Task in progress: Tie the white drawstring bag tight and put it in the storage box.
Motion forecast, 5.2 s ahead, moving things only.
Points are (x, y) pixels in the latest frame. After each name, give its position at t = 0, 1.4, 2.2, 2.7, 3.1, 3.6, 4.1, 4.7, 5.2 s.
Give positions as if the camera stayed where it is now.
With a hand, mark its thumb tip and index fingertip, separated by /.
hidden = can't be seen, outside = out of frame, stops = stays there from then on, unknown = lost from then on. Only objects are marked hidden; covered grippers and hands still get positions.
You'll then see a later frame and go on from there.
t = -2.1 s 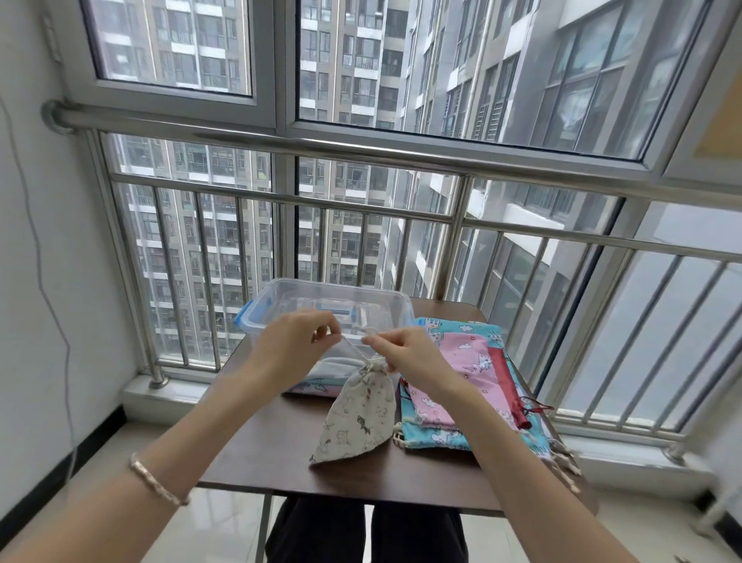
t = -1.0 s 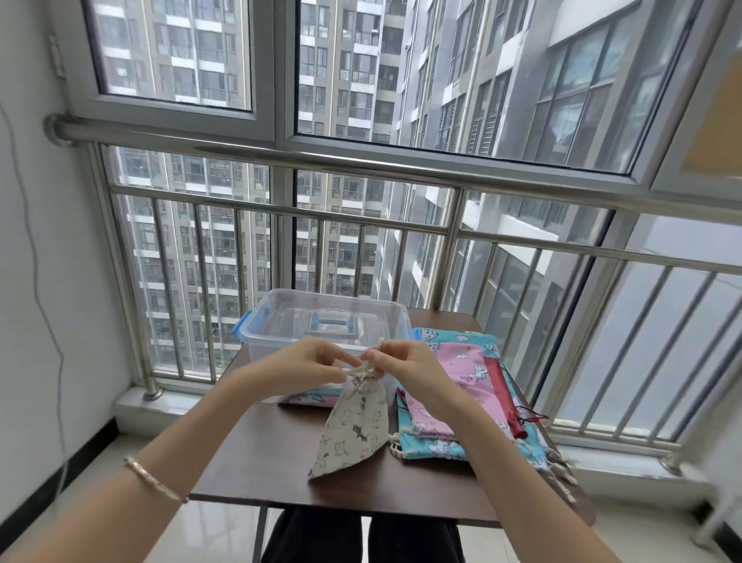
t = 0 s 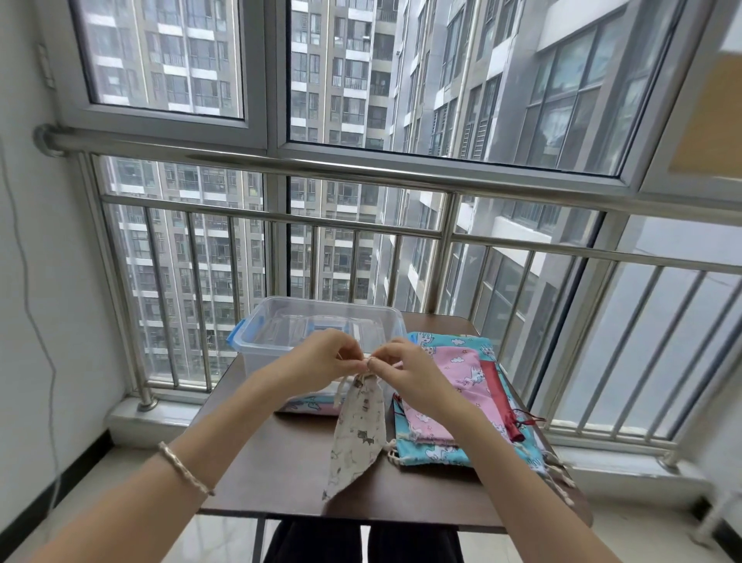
left hand: (368, 366)/(363, 370) (353, 368)/(354, 373) (354, 385)/(354, 388) (369, 374)/(369, 366) (372, 382)/(375, 368) (375, 386)/(366, 359) (371, 384)/(371, 363) (371, 373)/(368, 379) (375, 373)/(378, 382)
right hand: (367, 362)/(366, 365) (379, 376)/(381, 381) (364, 389)/(373, 406) (362, 380)/(365, 378) (369, 388)/(370, 375) (374, 384)/(365, 370) (368, 384)/(376, 372) (374, 376)/(380, 375) (366, 377)/(373, 380)

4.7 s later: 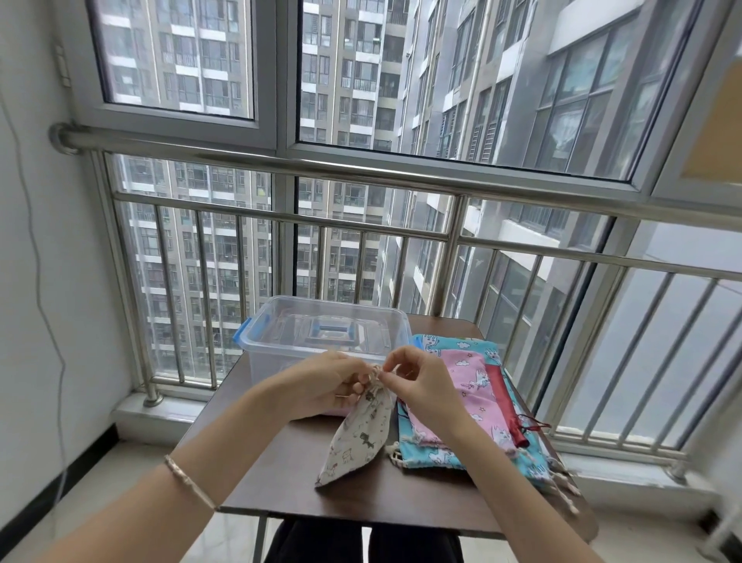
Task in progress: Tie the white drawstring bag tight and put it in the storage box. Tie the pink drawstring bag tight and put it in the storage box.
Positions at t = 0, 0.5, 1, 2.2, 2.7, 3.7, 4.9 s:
white patterned drawstring bag: (361, 434) (361, 437) (362, 435) (340, 330) (342, 374) (316, 381) (316, 381)
pink unicorn drawstring bag: (470, 392) (470, 392) (470, 392) (470, 392) (470, 392) (496, 395) (464, 389)
left hand: (375, 375)/(373, 380) (379, 374)/(383, 384) (350, 379)/(352, 381) (316, 333)/(323, 323) (333, 375)/(327, 376) (427, 448)/(429, 430) (382, 277)/(362, 304)
right hand: (379, 378)/(384, 377) (371, 378)/(377, 381) (394, 387)/(398, 391) (369, 334)/(368, 325) (358, 363)/(364, 368) (517, 461)/(520, 456) (480, 281)/(471, 272)

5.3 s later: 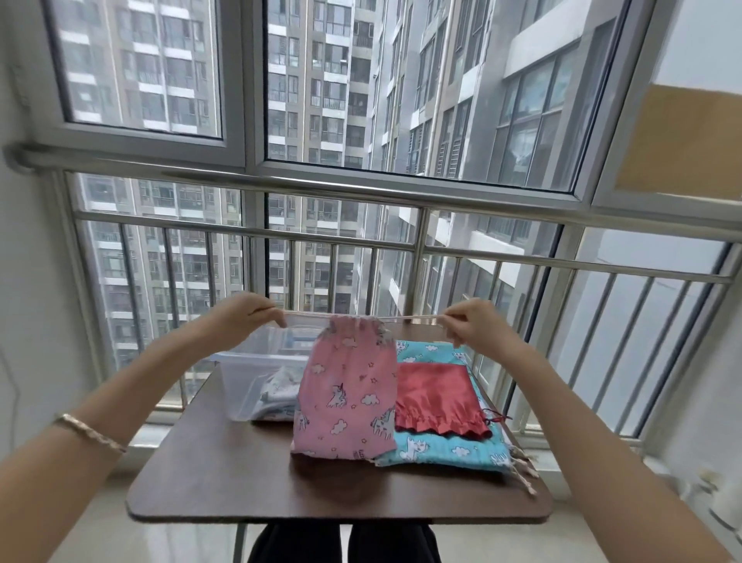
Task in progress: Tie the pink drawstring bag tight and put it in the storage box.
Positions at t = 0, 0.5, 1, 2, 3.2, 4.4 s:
pink unicorn drawstring bag: (347, 392) (342, 393) (342, 412) (346, 411) (343, 405) (348, 410)
left hand: (280, 314)/(282, 329) (312, 279)/(332, 276) (339, 287)/(353, 287) (359, 322)/(353, 346) (356, 320)/(358, 335) (359, 341)/(365, 319)
right hand: (440, 322)/(445, 336) (379, 295)/(368, 288) (353, 329)/(337, 327) (369, 336)/(355, 302) (375, 283)/(358, 298) (362, 322)/(355, 335)

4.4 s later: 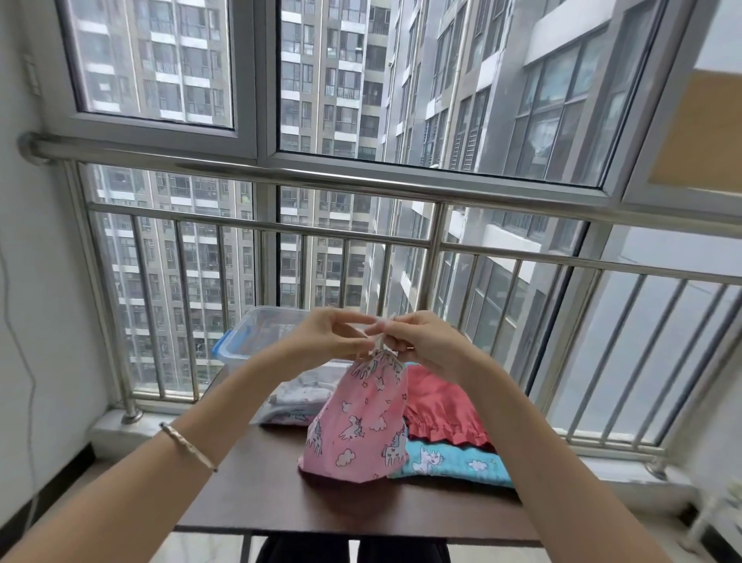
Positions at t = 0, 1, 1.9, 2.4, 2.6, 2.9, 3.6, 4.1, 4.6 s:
left hand: (372, 348)/(379, 323) (374, 339)/(375, 343) (365, 332)/(369, 330) (366, 329)/(361, 339) (370, 329)/(364, 344) (369, 338)/(367, 343) (362, 343)/(369, 333) (367, 345)/(375, 331) (373, 353)/(383, 335)
right hand: (375, 328)/(368, 341) (368, 328)/(370, 323) (369, 340)/(351, 345) (362, 334)/(378, 330) (363, 336)/(364, 336) (375, 337)/(374, 337) (361, 345)/(367, 367) (360, 360)/(358, 366) (375, 365)/(371, 371)

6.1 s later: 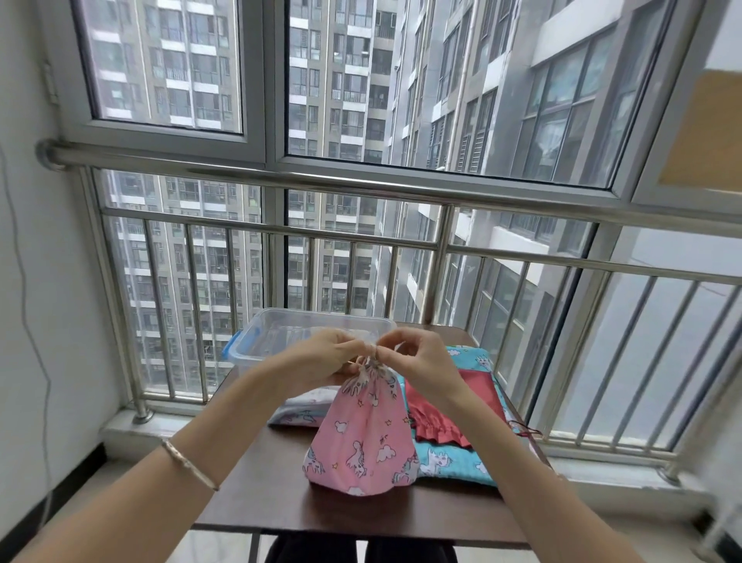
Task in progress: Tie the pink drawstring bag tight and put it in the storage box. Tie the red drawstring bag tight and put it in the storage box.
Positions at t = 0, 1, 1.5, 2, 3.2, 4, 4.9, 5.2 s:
pink unicorn drawstring bag: (363, 432) (381, 363) (359, 269) (323, 349) (312, 394) stops
red satin drawstring bag: (435, 414) (435, 414) (435, 414) (435, 414) (476, 394) (505, 396) (340, 436) (344, 428)
left hand: (377, 351)/(380, 366) (358, 350)/(372, 368) (337, 323)/(350, 312) (279, 360)/(293, 364) (438, 370)/(444, 370) (441, 387)/(442, 392) (281, 393)/(281, 406) (275, 377)/(276, 390)
right hand: (369, 352)/(373, 351) (390, 280)/(394, 282) (422, 241)/(419, 233) (364, 350)/(375, 354) (458, 357)/(455, 364) (518, 372)/(518, 386) (412, 401)/(416, 409) (433, 401)/(461, 406)

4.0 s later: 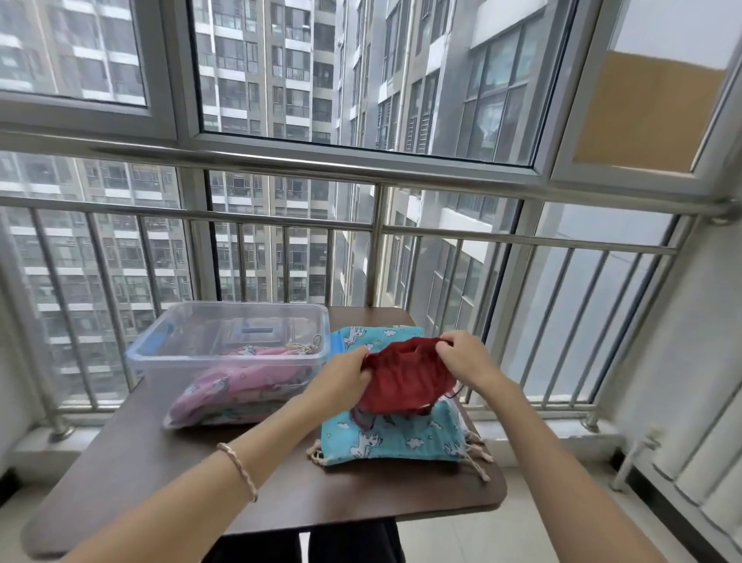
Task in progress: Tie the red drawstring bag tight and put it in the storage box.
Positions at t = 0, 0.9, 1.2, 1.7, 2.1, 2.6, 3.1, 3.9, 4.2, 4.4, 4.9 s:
red satin drawstring bag: (406, 375) (244, 429) (249, 421) (260, 421) (265, 435) (274, 425) (282, 429) (288, 456) (293, 455) (296, 454) (290, 447)
left hand: (366, 370)/(369, 374) (187, 395)/(186, 409) (179, 378)/(181, 392) (147, 351)/(137, 373) (178, 348)/(196, 335) (188, 368)/(172, 313) (160, 360)/(149, 321) (167, 401)/(171, 390) (207, 461)/(191, 490) (260, 464)/(258, 505) (264, 447)/(259, 460)
right hand: (441, 347)/(441, 362) (335, 387)/(339, 395) (356, 385)/(384, 387) (406, 360)/(403, 354) (364, 366)/(360, 343) (368, 370)/(390, 398) (388, 386)/(398, 395) (365, 404)/(365, 404) (367, 414)/(372, 398) (350, 417)/(368, 429) (356, 412)/(361, 418)

